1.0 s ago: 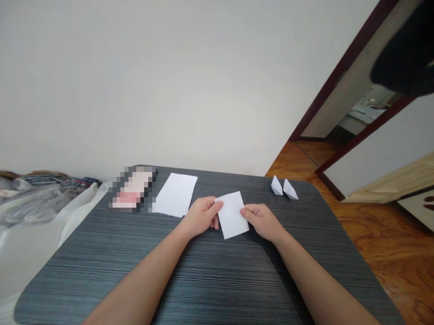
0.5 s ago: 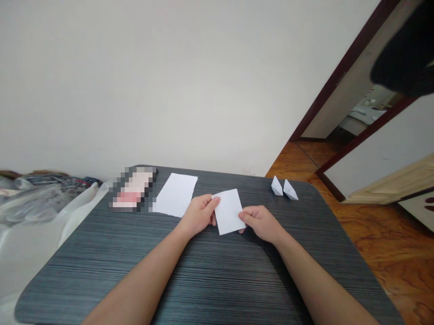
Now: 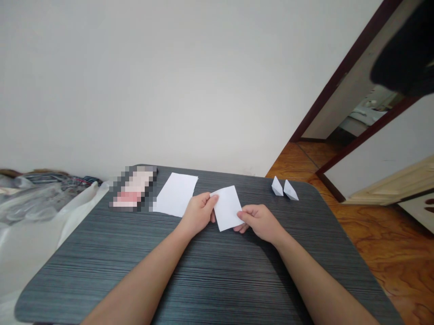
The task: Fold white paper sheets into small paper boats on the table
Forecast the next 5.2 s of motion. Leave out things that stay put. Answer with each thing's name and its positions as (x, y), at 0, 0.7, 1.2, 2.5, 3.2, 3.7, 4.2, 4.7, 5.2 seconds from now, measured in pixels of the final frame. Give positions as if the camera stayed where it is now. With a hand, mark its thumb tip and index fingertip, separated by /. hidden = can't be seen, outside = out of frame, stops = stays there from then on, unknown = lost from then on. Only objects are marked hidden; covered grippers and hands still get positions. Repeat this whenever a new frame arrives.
folded white paper sheet: (227, 209) (229, 204) (233, 210) (231, 210) (228, 217) (227, 222) (228, 226) (229, 226) (230, 221)
left hand: (218, 197)/(215, 209) (224, 203)/(222, 213) (225, 204)/(230, 203) (224, 204)/(226, 200) (229, 209)/(231, 212) (229, 212)/(230, 219) (230, 215)/(229, 225) (231, 215)/(231, 225) (227, 210)/(228, 220)
right hand: (238, 214)/(237, 223) (238, 213)/(236, 223) (244, 208)/(237, 207) (240, 210)/(234, 206) (237, 215)/(233, 213) (235, 218)/(236, 222) (236, 215)/(236, 224) (236, 215)/(237, 225) (241, 210)/(242, 220)

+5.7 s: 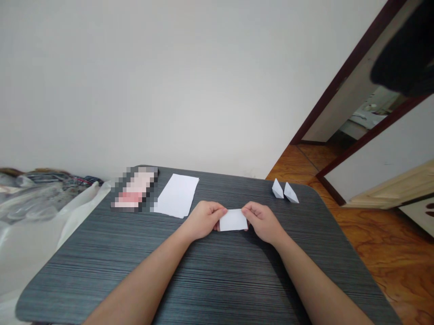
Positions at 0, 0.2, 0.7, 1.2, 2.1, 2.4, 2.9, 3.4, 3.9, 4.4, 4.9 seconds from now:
left hand: (226, 209)/(226, 223) (225, 207)/(223, 222) (226, 208)/(227, 217) (228, 214)/(230, 221) (233, 221)/(235, 223) (231, 219)/(235, 222) (230, 219)/(235, 222) (231, 216)/(234, 223) (231, 217)/(233, 225) (231, 216)/(233, 225) (235, 221)/(235, 221)
right hand: (243, 210)/(243, 219) (242, 210)/(242, 218) (239, 214)/(237, 220) (238, 222)/(235, 209) (237, 221)/(236, 217) (241, 218)/(237, 218) (240, 217)/(238, 221) (239, 217)/(239, 224) (238, 218)/(238, 226) stops

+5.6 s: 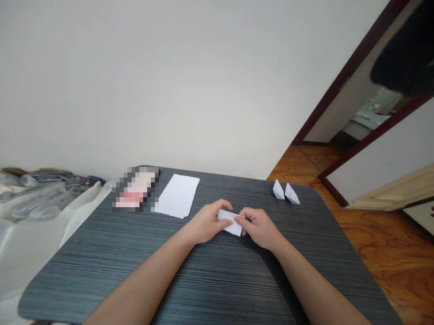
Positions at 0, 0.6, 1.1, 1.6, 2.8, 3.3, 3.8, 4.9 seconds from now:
folded white paper sheet: (230, 222) (231, 219) (230, 217) (226, 219) (235, 211) (231, 216) stops
left hand: (230, 222)/(232, 212) (228, 220)/(232, 209) (227, 218)/(230, 207) (228, 219)/(230, 203) (227, 208)/(233, 205) (232, 216)/(233, 225) (229, 214)/(231, 220) (230, 214)/(232, 220)
right hand: (237, 218)/(241, 228) (239, 215)/(243, 225) (242, 213)/(244, 224) (236, 216)/(238, 226) (247, 212)/(242, 215) (241, 214)/(238, 217) (241, 219)/(230, 215) (241, 215)/(241, 222)

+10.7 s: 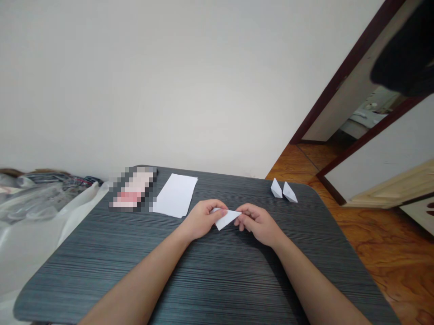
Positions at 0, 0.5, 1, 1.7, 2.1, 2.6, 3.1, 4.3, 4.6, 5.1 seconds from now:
left hand: (226, 211)/(229, 214) (230, 217)/(233, 220) (230, 217)/(236, 213) (229, 214)/(226, 214) (232, 219)/(228, 224) (228, 213)/(227, 221) (229, 213)/(229, 221) (228, 215)/(231, 220) (228, 217)/(229, 222) (233, 224)/(236, 211)
right hand: (239, 217)/(236, 217) (239, 217)/(233, 212) (239, 214)/(233, 211) (236, 214)/(236, 219) (234, 217)/(236, 223) (239, 213)/(239, 223) (239, 215)/(241, 224) (238, 220)/(237, 225) (239, 217)/(240, 226) (241, 211)/(242, 216)

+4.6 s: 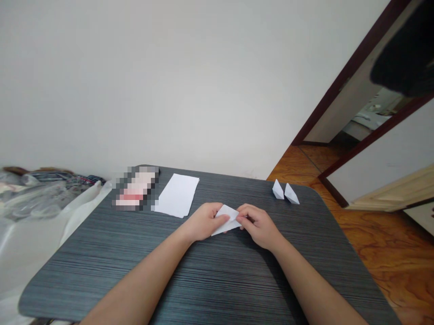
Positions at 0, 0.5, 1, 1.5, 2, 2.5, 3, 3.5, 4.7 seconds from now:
folded white paper sheet: (227, 219) (232, 213) (232, 215) (229, 220) (229, 220) (230, 220) (235, 214) (235, 214) (229, 217)
left hand: (229, 218)/(230, 222) (234, 225)/(237, 211) (228, 213)/(233, 214) (231, 220)/(230, 219) (231, 220)/(230, 219) (231, 219)/(231, 218) (228, 214)/(230, 216) (228, 213)/(232, 214) (229, 215)/(231, 221)
right hand: (240, 217)/(241, 227) (243, 211)/(243, 217) (243, 211)/(242, 214) (239, 214)/(239, 215) (236, 220)/(239, 227) (236, 219)/(238, 225) (240, 215)/(242, 221) (241, 214)/(244, 221) (240, 216)/(243, 224)

